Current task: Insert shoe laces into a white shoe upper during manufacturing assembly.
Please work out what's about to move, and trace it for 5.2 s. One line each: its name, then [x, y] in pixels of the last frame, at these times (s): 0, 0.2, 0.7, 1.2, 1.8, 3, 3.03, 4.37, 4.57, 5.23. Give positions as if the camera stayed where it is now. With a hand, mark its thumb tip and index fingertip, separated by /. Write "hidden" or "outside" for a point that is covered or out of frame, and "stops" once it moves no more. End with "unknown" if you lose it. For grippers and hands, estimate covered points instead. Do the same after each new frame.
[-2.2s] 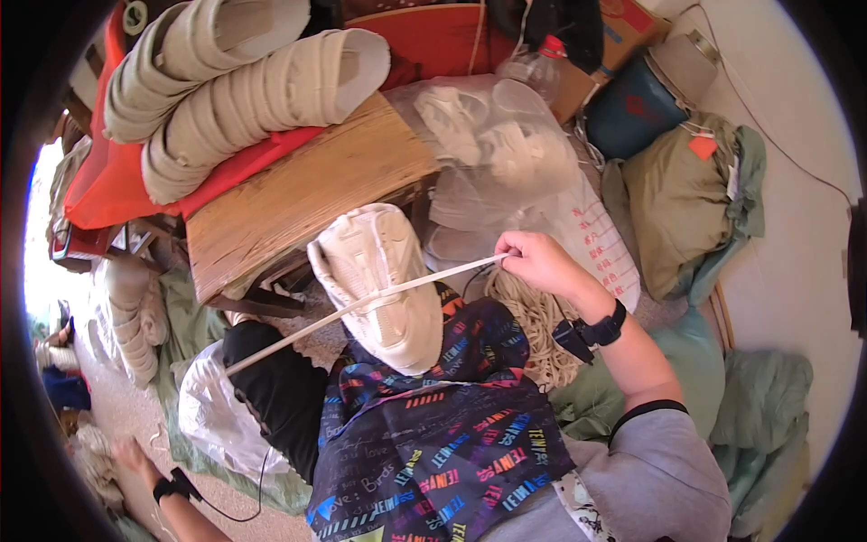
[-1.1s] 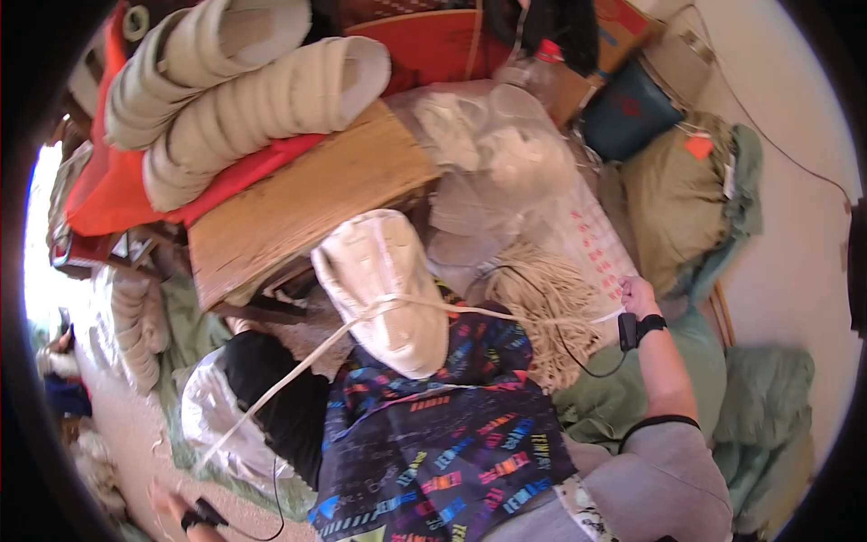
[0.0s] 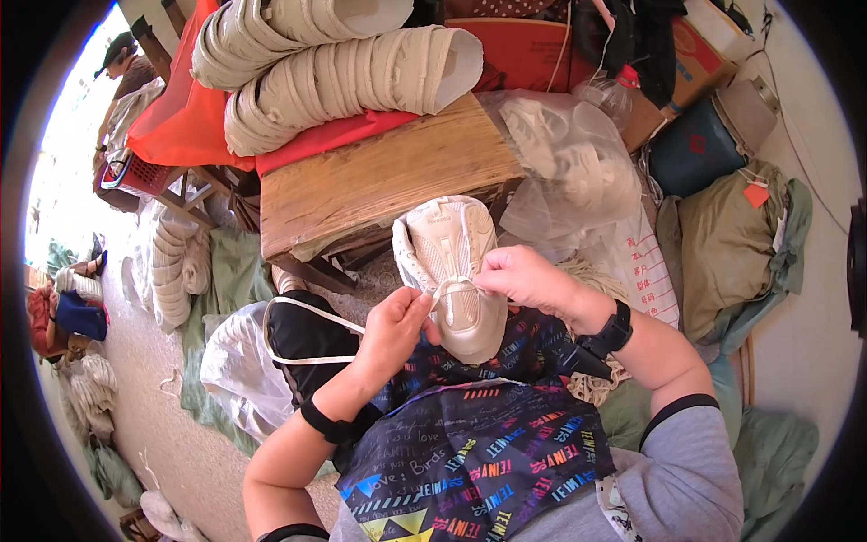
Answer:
white shoelace: [447, 285] [447, 284] [451, 284] [453, 284] [456, 283] [464, 282] [463, 281] [448, 256] [442, 251] [515, 173]
left hand: [428, 296]/[432, 307] [430, 298]/[435, 312] [429, 299]/[424, 285] [428, 304]/[427, 286] [436, 285]/[428, 287] [472, 271]/[468, 268] [472, 271]/[467, 267] [437, 253]/[435, 261] [431, 252]/[430, 257] [468, 287]/[488, 291]
right hand: [474, 281]/[487, 294] [474, 275]/[486, 279] [480, 292]/[489, 289] [484, 286]/[469, 254] [492, 288]/[473, 264] [487, 286]/[491, 267] [486, 287]/[491, 267] [454, 244]/[434, 230] [444, 238]/[427, 231] unknown

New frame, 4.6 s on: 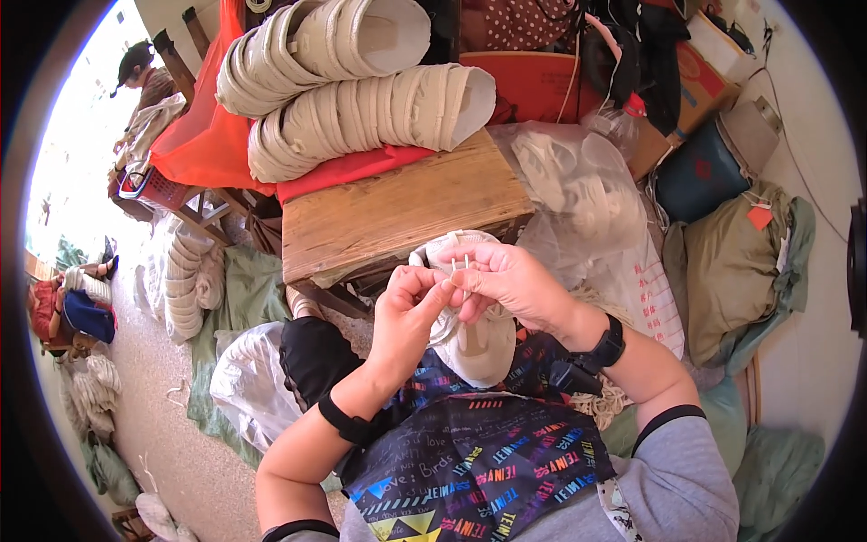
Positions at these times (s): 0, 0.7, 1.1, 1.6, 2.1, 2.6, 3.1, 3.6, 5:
white shoelace: [457, 282] [526, 218] [428, 242] [459, 312] [467, 310] [445, 269] [417, 243] [465, 302] [469, 310]
left hand: [447, 283]/[445, 287] [481, 316]/[498, 319] [384, 273]/[401, 301] [440, 342]/[428, 345] [410, 321]/[412, 334] [386, 163]/[380, 219] [300, 102]/[354, 111] [199, 286]/[196, 283] [439, 317]/[434, 329]

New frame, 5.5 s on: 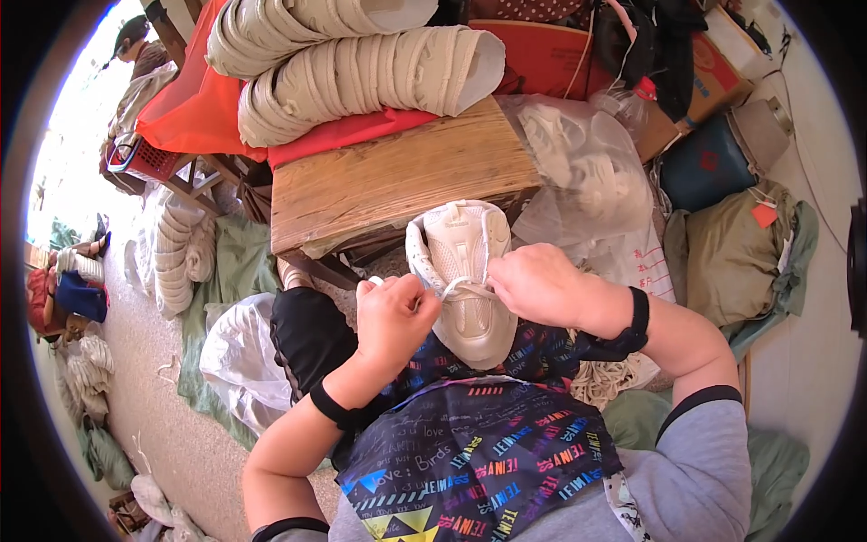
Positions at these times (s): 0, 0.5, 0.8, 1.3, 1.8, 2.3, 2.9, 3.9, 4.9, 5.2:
white shoelace: [461, 286] [464, 285] [466, 287] [465, 284] [463, 272] [443, 283] [441, 281] [445, 203] [468, 249] [488, 189]
left hand: [427, 293]/[415, 307] [429, 301]/[414, 298] [430, 296]/[437, 278] [443, 288]/[435, 283] [463, 249]/[465, 261] [421, 220]/[427, 217] [393, 220]/[392, 211] [408, 210]/[422, 200] [456, 276]/[452, 269] [386, 116]/[409, 140]
right hand: [498, 284]/[507, 286] [508, 280]/[507, 267] [501, 279]/[488, 261] [483, 276]/[490, 272] [473, 271]/[480, 273] [485, 278]/[482, 264] [475, 270]/[473, 261] outside [484, 272]/[474, 257] [537, 90]/[506, 75]

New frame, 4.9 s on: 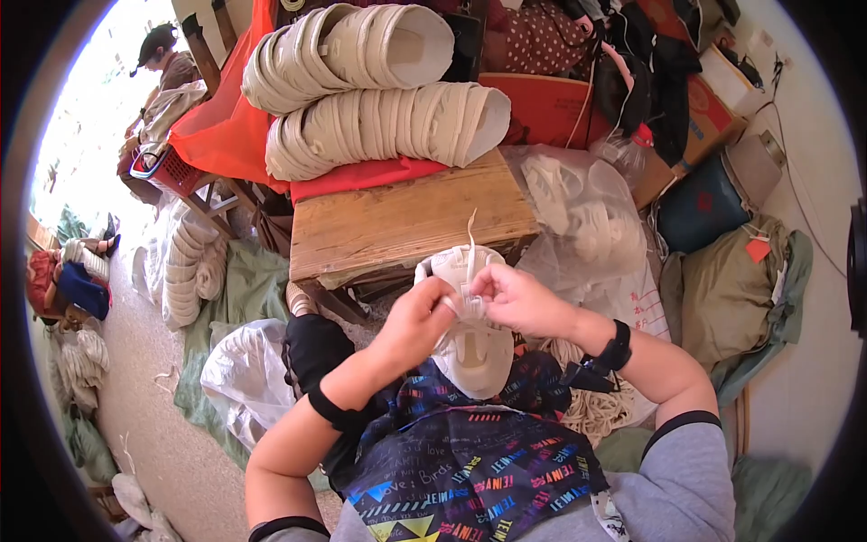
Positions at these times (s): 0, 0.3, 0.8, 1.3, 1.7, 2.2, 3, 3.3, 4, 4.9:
white shoelace: [469, 287] [487, 233] [441, 175] [401, 171] [399, 190] [412, 195] [532, 205] [480, 250] [453, 293] [446, 279]
left hand: [457, 310]/[454, 304] [405, 168]/[423, 189] [407, 39]/[428, 60] [352, 46]/[392, 39] [342, 51]/[380, 43] [401, 102]/[423, 108] [478, 282]/[497, 301] [454, 214]/[471, 241] [408, 266]/[428, 285] [439, 216]/[462, 234]
right hand: [482, 308]/[474, 294] [530, 149]/[505, 135] [433, 27]/[423, 2] [409, 150]/[399, 118] [424, 170]/[415, 139] [409, 82]/[377, 87] unknown

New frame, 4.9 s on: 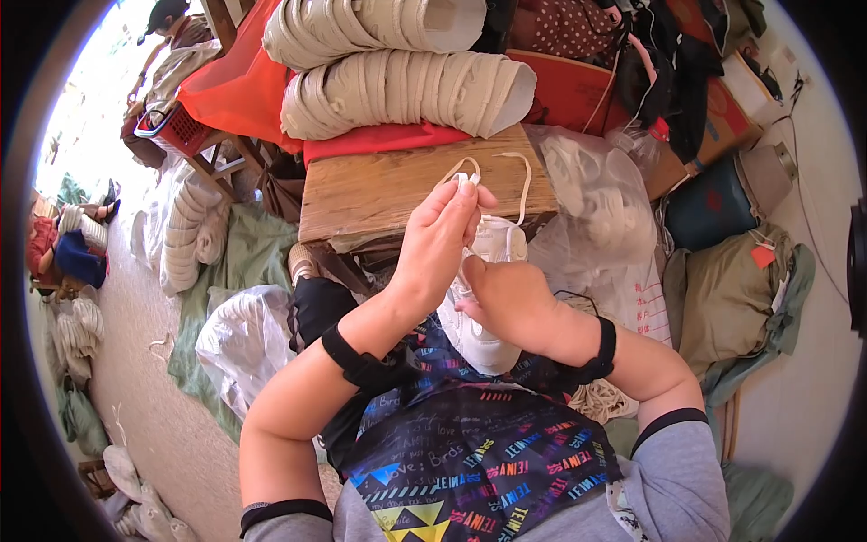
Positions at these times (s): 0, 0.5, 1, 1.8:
white shoelace: [467, 251] [469, 248] [492, 225] [484, 274]
left hand: [469, 184]/[491, 205] [469, 185]/[489, 202] [509, 184]/[530, 217] [426, 268]/[429, 269]
right hand: [471, 299]/[481, 286] [470, 288]/[477, 277] [470, 306]/[474, 281] [646, 175]/[640, 169]

